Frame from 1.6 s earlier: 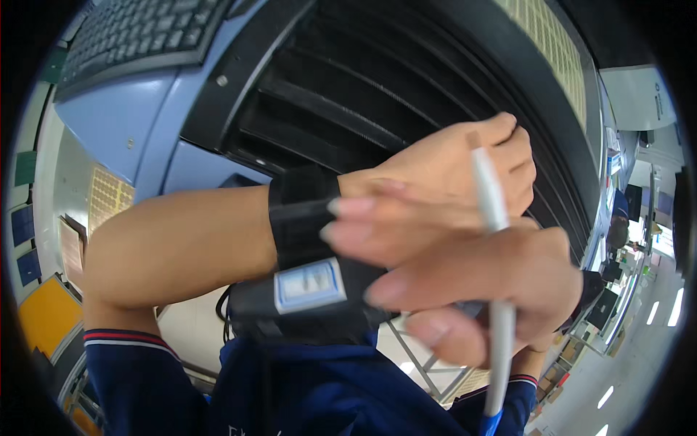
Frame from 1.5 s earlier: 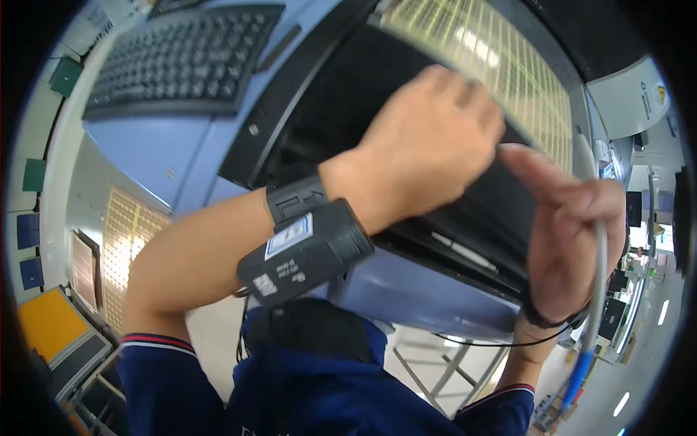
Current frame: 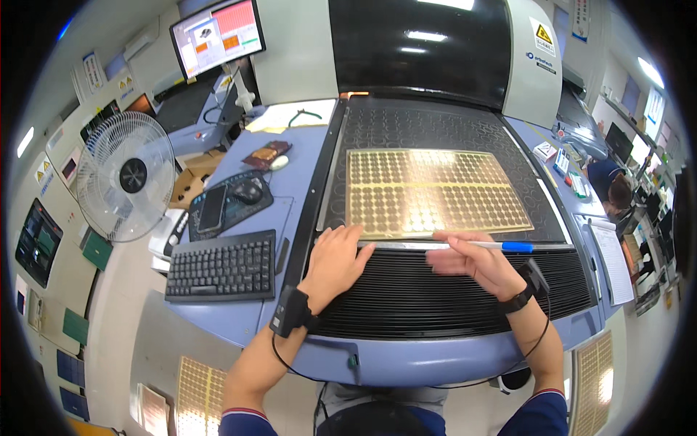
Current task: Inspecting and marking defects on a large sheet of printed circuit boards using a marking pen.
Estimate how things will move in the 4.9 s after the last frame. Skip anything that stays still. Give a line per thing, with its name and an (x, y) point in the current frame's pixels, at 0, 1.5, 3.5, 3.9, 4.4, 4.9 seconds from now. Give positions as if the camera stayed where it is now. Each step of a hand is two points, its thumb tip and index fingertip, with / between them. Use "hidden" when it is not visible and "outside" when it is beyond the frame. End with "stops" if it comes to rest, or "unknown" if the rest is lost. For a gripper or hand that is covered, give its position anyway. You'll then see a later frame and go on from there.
white marking pen with blue cap: (488, 245) (454, 271) (396, 342) (396, 342) (390, 339) (388, 336)
left hand: (371, 244)/(360, 220) (235, 287)/(231, 280) (427, 360)/(424, 360) (428, 361)/(425, 361) (422, 359)/(420, 357) (422, 359)/(421, 356)
right hand: (453, 236)/(440, 232) (443, 261)/(448, 237) (385, 367)/(363, 351) (380, 368)/(362, 355) (374, 366)/(360, 355) (371, 366)/(360, 353)

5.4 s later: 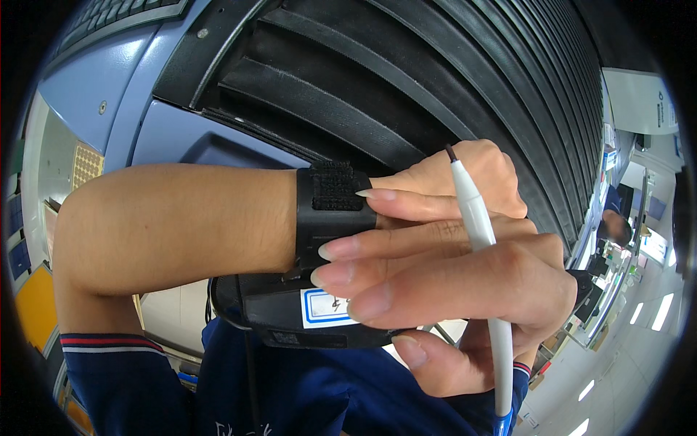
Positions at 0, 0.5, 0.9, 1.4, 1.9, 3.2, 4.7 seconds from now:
white marking pen with blue cap: (495, 292) (493, 293) (497, 288) (487, 272) (495, 293) (631, 306) (549, 265)
left hand: (396, 233)/(396, 226) (401, 241)/(403, 233) (399, 235)/(401, 227) (399, 240)/(402, 231) (399, 245)/(405, 235) (486, 181)/(496, 165) (111, 165)/(92, 98)
right hand: (403, 336)/(381, 293) (398, 327)/(374, 297) (397, 330)/(379, 295) (388, 316)/(370, 281) (392, 323)/(379, 310) (601, 295)/(613, 228) (538, 230)/(519, 213)

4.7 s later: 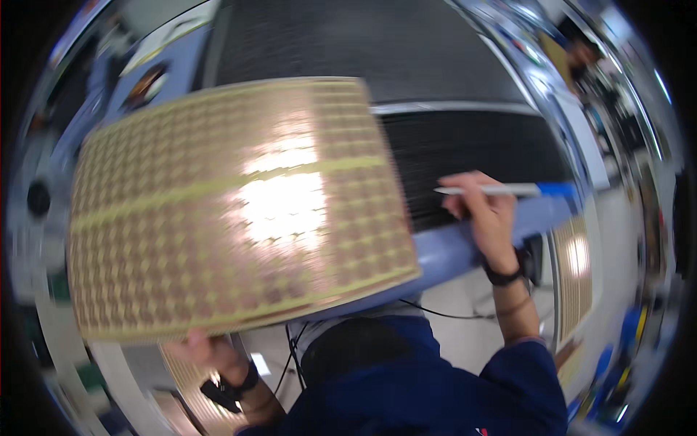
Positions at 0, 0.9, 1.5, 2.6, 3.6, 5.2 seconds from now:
white marking pen with blue cap: (503, 190) (477, 205) (526, 232) (514, 202) (541, 307) (634, 255)
copper and yellow circuit board sheet: (234, 202) (250, 201) (111, 327) (202, 404) stops
copper and yellow circuit board sheet: (573, 272) (573, 272) hidden hidden (570, 283) (561, 79)
left hand: (191, 321)/(160, 296) (174, 319)/(145, 287) outside/(137, 435) (253, 405)/(261, 396) (140, 348)/(148, 342) (168, 302)/(173, 282)
right hand: (463, 180)/(444, 182) (425, 202)/(423, 206) (503, 210)/(493, 205) (492, 186)/(483, 180) (536, 302)/(554, 299) (628, 192)/(625, 184)

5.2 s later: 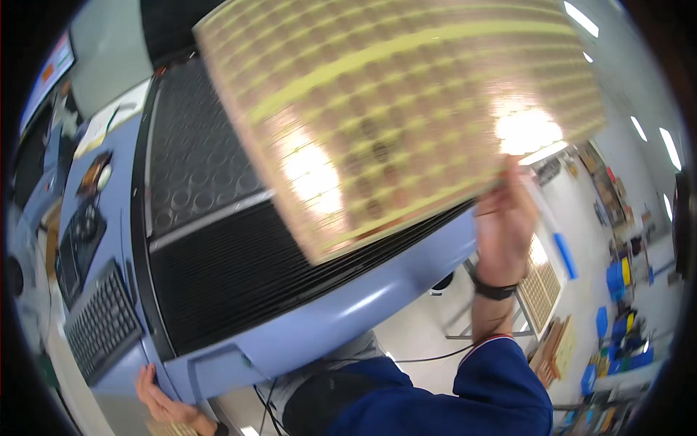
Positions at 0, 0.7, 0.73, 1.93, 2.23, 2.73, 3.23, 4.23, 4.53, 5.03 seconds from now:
white marking pen with blue cap: (548, 223) (397, 309) (400, 305) (429, 51) (330, 6) (264, 199) (260, 236) (261, 269) (262, 268) (253, 252)
copper and yellow circuit board sheet: (397, 109) (389, 91) (376, 88) (251, 71) (253, 89) (240, 135) (237, 149) (285, 70) (285, 70) hidden
left hand: (147, 385)/(147, 368) (148, 384)/(151, 366) (148, 384)/(151, 366) (159, 380)/(158, 364) (157, 378)/(157, 360) (153, 384)/(152, 367) (121, 372)/(116, 362) (220, 248)/(213, 238) (222, 259)/(217, 248) (214, 265)/(210, 250)
right hand: (518, 170)/(511, 165) (356, 240)/(347, 221) (356, 239)/(348, 222) (367, 16)/(373, 5) outside (250, 197)/(245, 168) (246, 242)/(242, 202) (242, 275)/(220, 237) (240, 273)/(222, 237) (237, 241)/(227, 226)

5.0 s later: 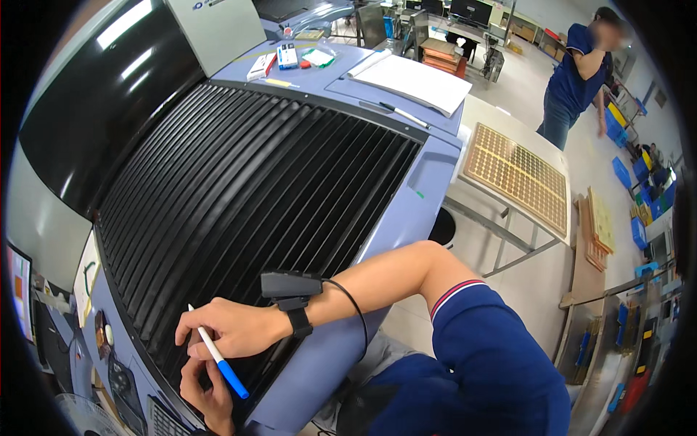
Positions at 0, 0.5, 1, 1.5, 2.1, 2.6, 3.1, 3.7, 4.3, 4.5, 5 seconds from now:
white marking pen with blue cap: (216, 353) (221, 344) (214, 319) (209, 309) (226, 298) (223, 298) (213, 304) (193, 308) (210, 293) (214, 244) (232, 213)
left hand: (209, 364)/(199, 355) (217, 355)/(207, 345) (221, 357)/(217, 355) (218, 360)/(212, 355) (236, 355)/(232, 351) (239, 353)/(230, 348) (230, 358)/(224, 354) (218, 357)/(212, 348) (231, 355)/(218, 345) (187, 351)/(183, 358) (183, 339)/(180, 344)
right hand: (197, 355)/(188, 344) (197, 347)/(191, 341) (193, 333)/(191, 339) (189, 330)/(190, 338) (200, 329)/(198, 335) (207, 321)/(201, 331) (196, 336)/(196, 345) (191, 337)/(192, 345) (192, 323)/(193, 332) (189, 269)/(183, 270) (206, 235)/(202, 231)

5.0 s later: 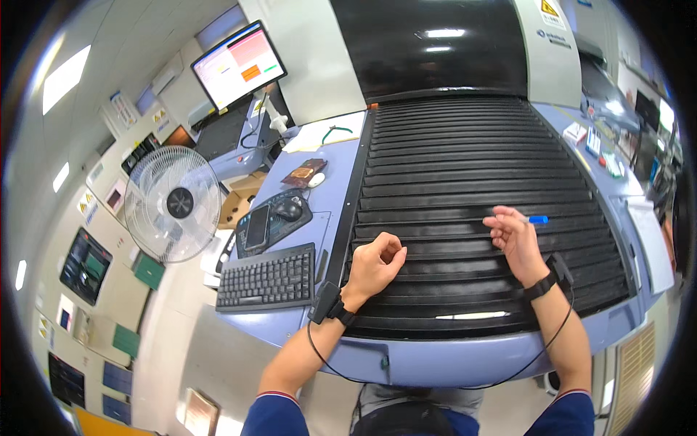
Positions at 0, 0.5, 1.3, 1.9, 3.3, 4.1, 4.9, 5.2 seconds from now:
white marking pen with blue cap: (527, 220) (525, 219) (514, 226) hidden (472, 273) (471, 297) (489, 293) (469, 300)
copper and yellow circuit board sheet: hidden (433, 124) (450, 186) (486, 115) (468, 199) (458, 136) hidden hidden
left hand: (404, 249)/(397, 248) (381, 228)/(374, 227) (379, 208)/(368, 201) (422, 231)/(403, 200) (256, 294)/(243, 286) (434, 270)/(436, 260) (452, 272)/(451, 262) (439, 275)/(437, 265)
right hand: (501, 214)/(495, 208) (503, 215)/(508, 195) (501, 221)/(500, 200) (543, 139)/(530, 138) (461, 266)/(478, 251) (454, 293)/(447, 265) (473, 276)/(459, 255) (453, 289)/(444, 268)

